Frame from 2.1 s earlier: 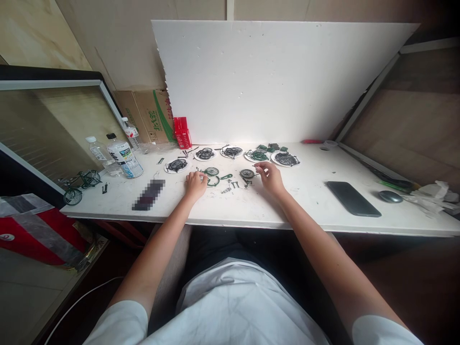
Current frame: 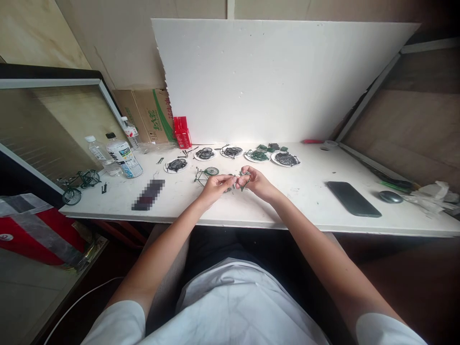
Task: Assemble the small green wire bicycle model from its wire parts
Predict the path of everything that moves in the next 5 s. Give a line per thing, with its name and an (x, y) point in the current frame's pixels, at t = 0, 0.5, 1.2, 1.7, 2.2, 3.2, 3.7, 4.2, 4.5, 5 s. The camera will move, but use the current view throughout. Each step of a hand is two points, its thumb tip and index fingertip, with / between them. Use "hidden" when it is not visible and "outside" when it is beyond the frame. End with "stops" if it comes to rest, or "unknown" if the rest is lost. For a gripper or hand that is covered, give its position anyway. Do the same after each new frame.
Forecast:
small green wire bicycle part: (236, 179) (227, 177) (227, 178) (227, 180) stops
left hand: (237, 179)/(238, 180) (229, 177)/(228, 179) (228, 178)/(227, 181) (228, 179)/(228, 180) (229, 179)/(228, 181) (229, 180)/(226, 181) (229, 182)/(225, 180) (231, 181)/(227, 182) stops
right hand: (239, 185)/(244, 173) (245, 184)/(248, 187) (249, 188)/(249, 189) (249, 187)/(247, 188) stops

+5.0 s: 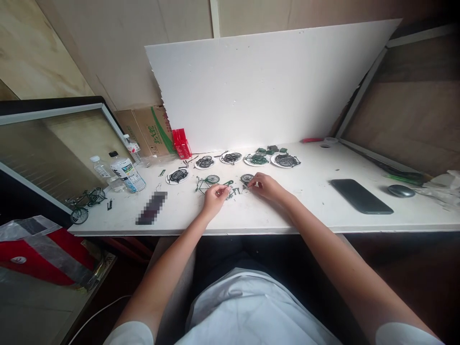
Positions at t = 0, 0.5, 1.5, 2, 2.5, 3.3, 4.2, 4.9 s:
small green wire bicycle part: (228, 190) (228, 190) (229, 189) (232, 190) (236, 192) (236, 192) (235, 196) (235, 195)
right hand: (251, 188)/(248, 188) (250, 190)/(247, 191) (250, 189)/(249, 191) (242, 182)/(244, 186) (234, 185)/(236, 188) (233, 187)/(234, 190) (232, 190)/(233, 193) (232, 190)/(231, 193)

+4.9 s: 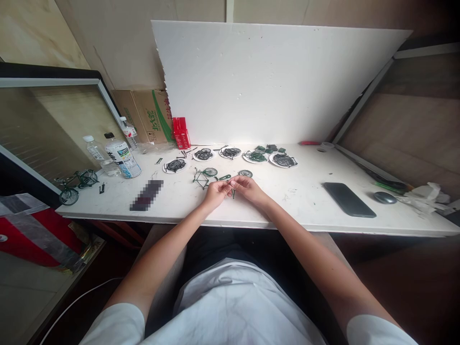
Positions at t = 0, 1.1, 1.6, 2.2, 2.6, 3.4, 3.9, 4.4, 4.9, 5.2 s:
right hand: (231, 183)/(229, 186) (232, 183)/(232, 186) (231, 181)/(232, 184) (231, 180)/(231, 185) (232, 181)/(232, 185) (231, 183)/(230, 185) (233, 183)/(233, 186) (233, 179)/(232, 180) (247, 176)/(246, 177) (247, 180)/(248, 181)

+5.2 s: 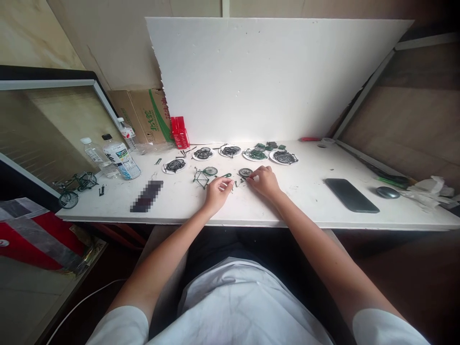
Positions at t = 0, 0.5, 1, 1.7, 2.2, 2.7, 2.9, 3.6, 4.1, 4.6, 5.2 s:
right hand: (247, 178)/(248, 179) (247, 179)/(246, 179) (246, 170)/(242, 170) (242, 175)/(241, 175) (241, 174)/(241, 176) (242, 173)/(243, 178) (242, 172)/(243, 179) (243, 171)/(245, 183) (241, 174)/(244, 181) (241, 173)/(247, 185) (242, 174)/(249, 183)

